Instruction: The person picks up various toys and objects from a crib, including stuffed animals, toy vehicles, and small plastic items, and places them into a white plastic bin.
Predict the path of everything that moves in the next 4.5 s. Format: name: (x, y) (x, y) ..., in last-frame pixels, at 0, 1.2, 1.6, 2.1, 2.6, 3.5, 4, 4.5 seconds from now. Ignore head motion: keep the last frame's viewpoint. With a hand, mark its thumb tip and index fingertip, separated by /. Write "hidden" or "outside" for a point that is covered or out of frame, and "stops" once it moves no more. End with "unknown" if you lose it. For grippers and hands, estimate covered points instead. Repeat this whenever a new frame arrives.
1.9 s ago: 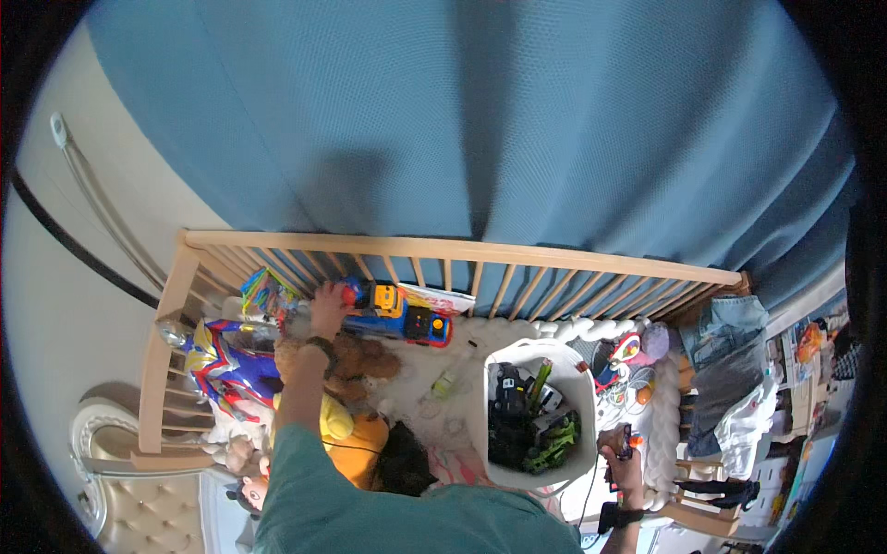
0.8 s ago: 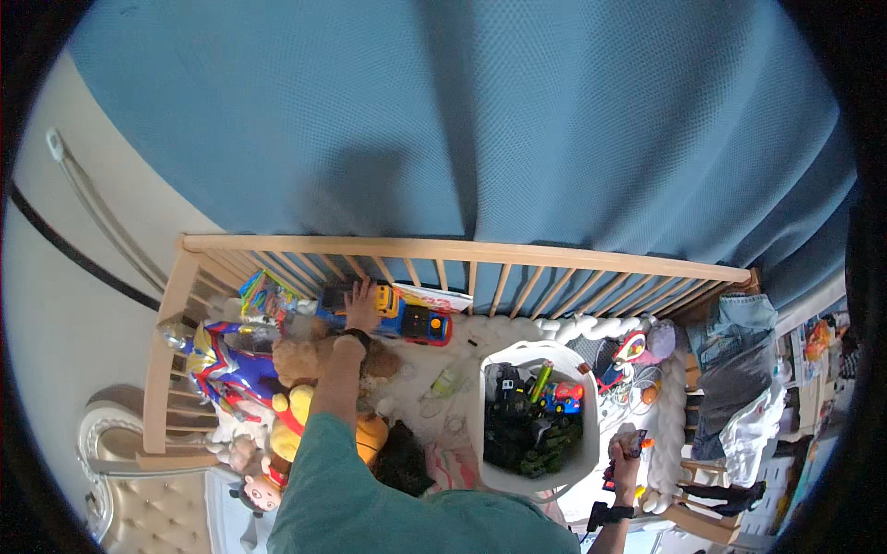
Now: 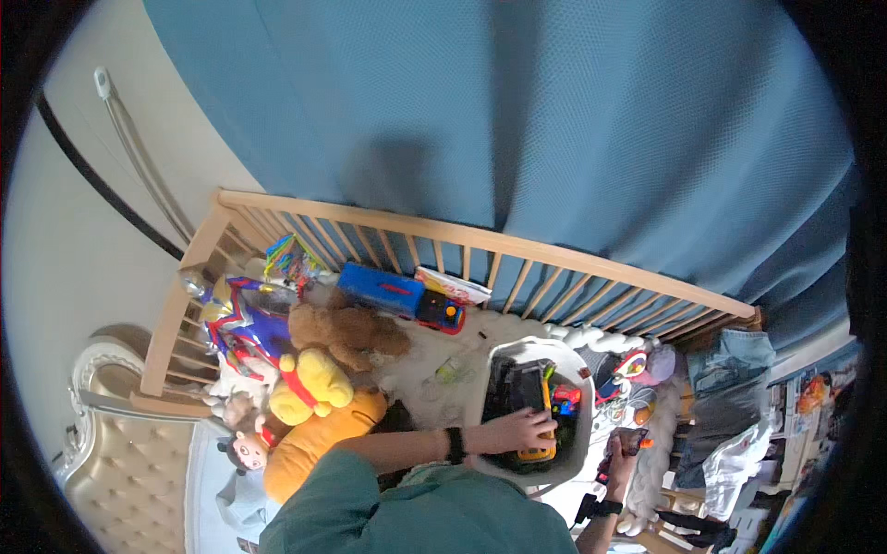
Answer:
large blue toy train: (399, 298) (388, 326) (386, 333) (416, 299) (548, 417) (490, 320) (388, 297) (399, 297)
small toy box with orange tip: (632, 440) (618, 476) (612, 467) (634, 458) (641, 495) (626, 484) (624, 483) (608, 482)
left hand: (530, 437)/(547, 433) (380, 345)/(394, 326) (361, 356)/(377, 326) (378, 346)/(339, 281) (510, 429)/(563, 399) (443, 353)/(448, 278) (367, 305)/(380, 264) (472, 391)/(483, 360)
right hand: (616, 434)/(617, 435) (604, 475)/(605, 477) (600, 464)/(601, 463) (621, 449)/(616, 454) (632, 482)/(628, 484) (617, 474)/(611, 476) (612, 475)/(608, 478) (596, 474)/(589, 481)

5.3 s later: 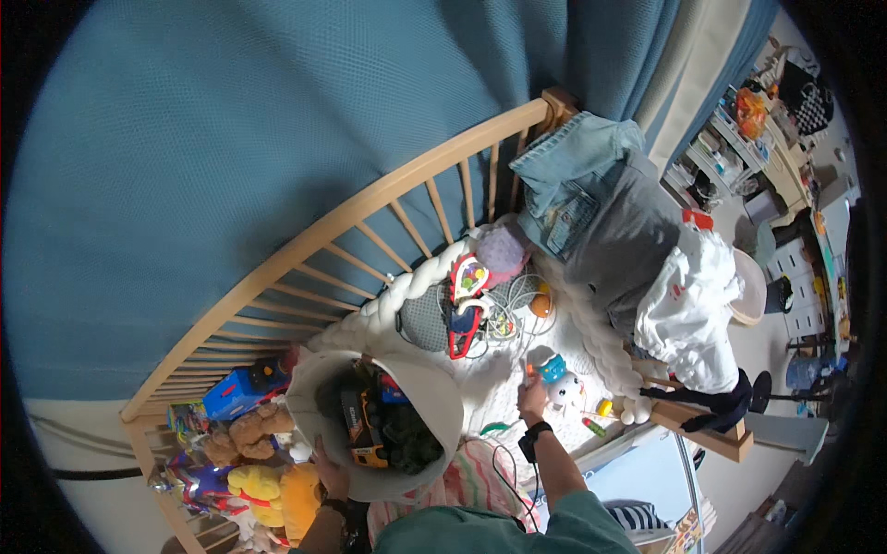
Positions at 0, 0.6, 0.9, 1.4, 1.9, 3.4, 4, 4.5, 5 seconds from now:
red and white toy guitar: (466, 303) (469, 340) (496, 409) stops
gray mesh pillow: (430, 319) (430, 319) (430, 319) (442, 311) (465, 329) (432, 323) stops
tangled white cables: (507, 312) (507, 312) (507, 312) (507, 312) (514, 300) (483, 316) stops
right hand: (521, 375)/(530, 367) (474, 357)/(477, 347) (495, 405)/(495, 394) (437, 335)/(438, 338) (489, 343)/(494, 352) (459, 355)/(463, 347) (505, 425)/(510, 416) (490, 427)/(498, 420) (517, 347)/(521, 346)

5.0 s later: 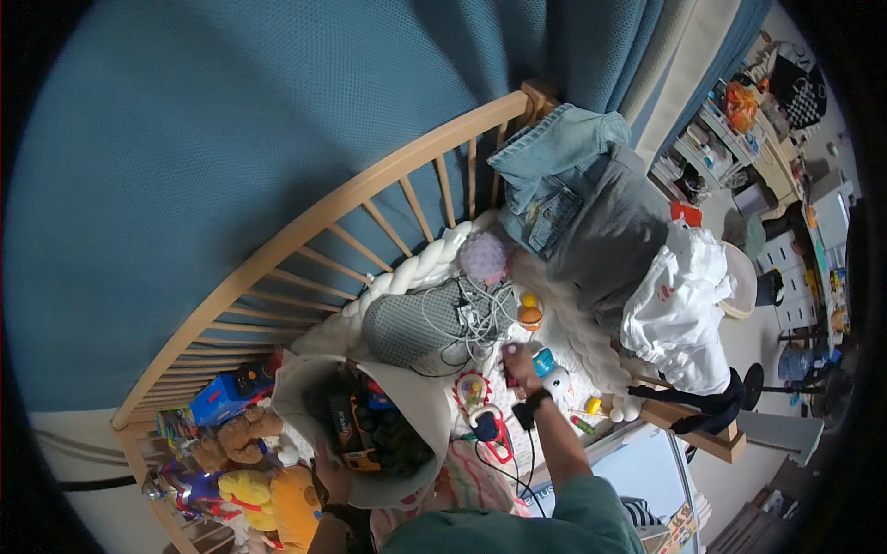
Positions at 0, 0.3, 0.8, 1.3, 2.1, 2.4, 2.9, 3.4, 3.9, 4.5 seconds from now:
pink plush toy: (502, 269) (511, 276) (497, 296) (531, 283) stops
toy hamburger: (529, 317) (529, 317) (529, 317) (529, 317) (541, 332) (516, 362) (338, 440) (328, 476) (315, 487) (277, 534)
black drawstring bag: hidden hidden hidden hidden (353, 517) (353, 517) (353, 496) (331, 505) (293, 506) (260, 532)
left hand: (340, 455)/(329, 424) (334, 459)/(322, 434) (339, 460)/(323, 436) (339, 456)/(325, 429) (329, 469)/(304, 450) (349, 527)/(328, 516) (397, 518)/(397, 514) (347, 524)/(341, 511) (293, 508)/(282, 499) outside/(231, 525)
right hand: (515, 346)/(519, 345) (503, 269)/(496, 274) (498, 314)/(493, 321) (533, 326)/(543, 312) (532, 334)/(548, 322) (515, 362)/(527, 341) (365, 437)/(360, 398) (351, 476)/(340, 440) (330, 491)/(329, 458) (298, 531)/(293, 508)

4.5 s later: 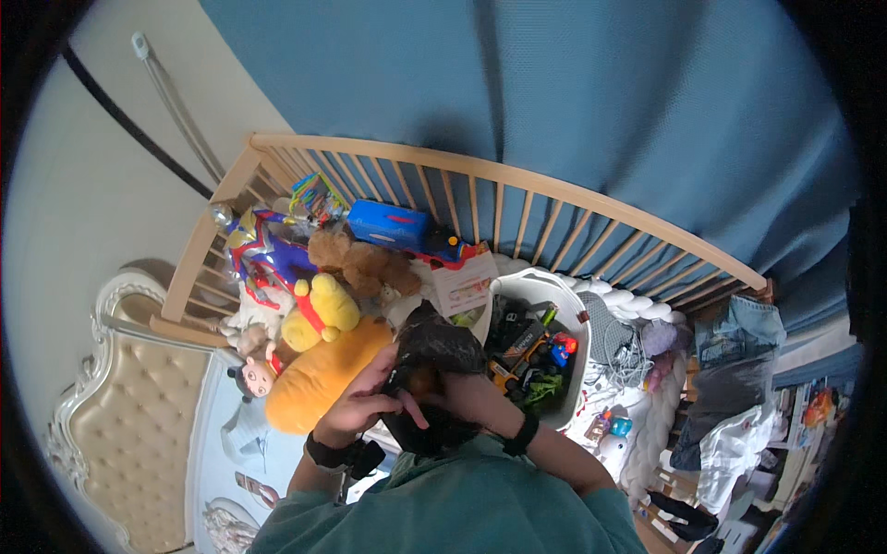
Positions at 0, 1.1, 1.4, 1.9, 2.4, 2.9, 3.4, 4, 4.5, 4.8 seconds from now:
white plastic bin: (529, 346) (529, 346) (529, 346) (529, 346) (529, 346) (526, 356) (521, 357) (533, 355) (544, 328) (535, 339)
black drawstring bag: (437, 371) (509, 371) (523, 373) (426, 323) (404, 325) (435, 330) (443, 327) stops
left hand: (397, 407)/(413, 343) (445, 377)/(451, 367) (451, 370)/(454, 377) (365, 294)/(371, 299) (365, 292)/(362, 302) (435, 319)/(430, 317) (471, 361)/(462, 364) (495, 343)/(486, 352) (486, 315)/(482, 320) (482, 329)/(478, 317)
right hand: (426, 393)/(434, 370) (468, 429)/(448, 412) (459, 439)/(445, 425) (602, 412)/(593, 407) (600, 413)/(593, 409) (551, 406)/(559, 406) (563, 413)/(566, 418) (586, 395)/(594, 394) (602, 338)/(610, 336) (585, 349)/(592, 344)

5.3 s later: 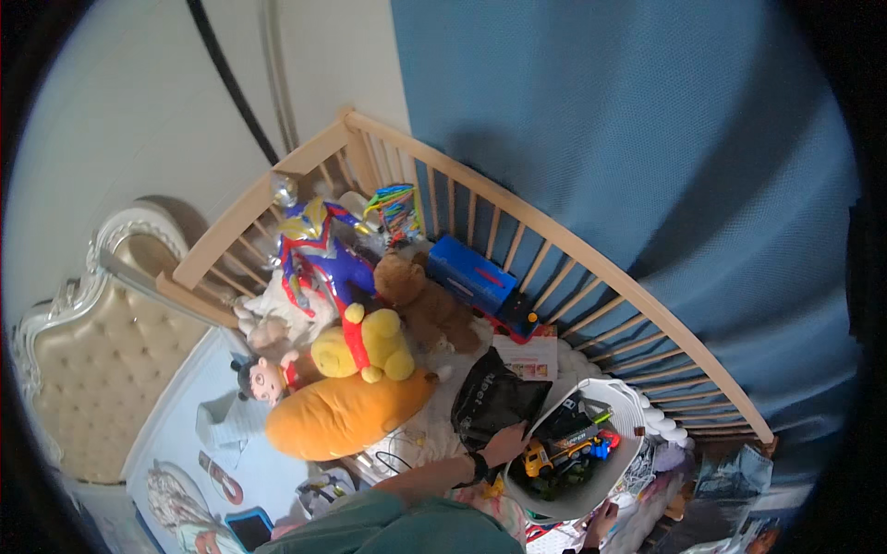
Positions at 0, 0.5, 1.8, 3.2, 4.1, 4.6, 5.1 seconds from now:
white plastic bin: (575, 449) (562, 440) (506, 391) (570, 441) stops
red and white toy guitar: (554, 533) (554, 533) (554, 533) (566, 458) (560, 449) stops
small dark green toy pepper: hidden hidden hidden (575, 534) (527, 504) outside outside
green toy piece with red tip: outside outside outside outside outside outside (587, 551)
left hand: (532, 433)/(524, 419) (502, 426)/(493, 424) (452, 367)/(435, 352) (494, 454)/(505, 421) (472, 515)/(481, 510) (470, 478)/(462, 467) (508, 504)/(499, 495)
right hand: (609, 498)/(605, 502) (541, 533)/(538, 530) outside (555, 507)/(555, 504) (528, 508)/(530, 507) outside (577, 553)/outside

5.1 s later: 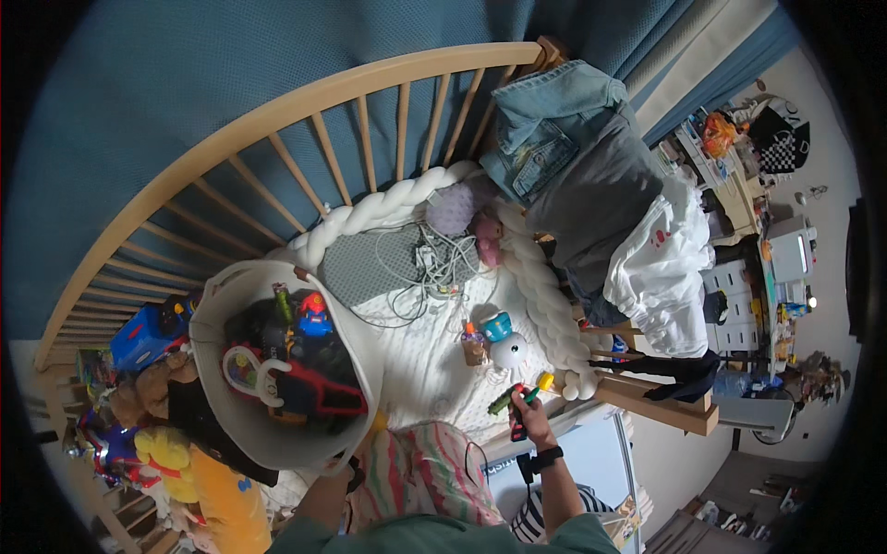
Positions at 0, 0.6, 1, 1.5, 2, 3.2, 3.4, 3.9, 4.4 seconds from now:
pink plush toy: (488, 237) (488, 237) (488, 237) (488, 237) (488, 237) (488, 237) (488, 237) (502, 240) (487, 255)
small yellow toy animal: (378, 421) (341, 493) (268, 487) (246, 471) (330, 370) (343, 360) stops
small dark green toy pepper: (531, 395) (389, 387) (354, 343) (302, 437) (385, 365) hidden hidden hidden hidden
green toy piece with red tip: (503, 400) (345, 449) (330, 407) hidden hidden hidden hidden hidden hidden
left hand: (384, 430)/(379, 424) (358, 479)/(334, 466) (298, 469)/(276, 454) (275, 460)/(253, 435) (225, 441)/(197, 423) (234, 439)/(198, 403) (293, 428)/(260, 395) (330, 432)/(306, 403) (317, 434)/(294, 405)
right hand: (518, 391)/(516, 399) (371, 389)/(368, 380) (339, 345)/(339, 332) (292, 442)/(297, 430) (361, 370)/(378, 383) (427, 390)/(429, 385) (492, 391)/(491, 390) (490, 269)/(495, 270) (453, 284)/(452, 288)

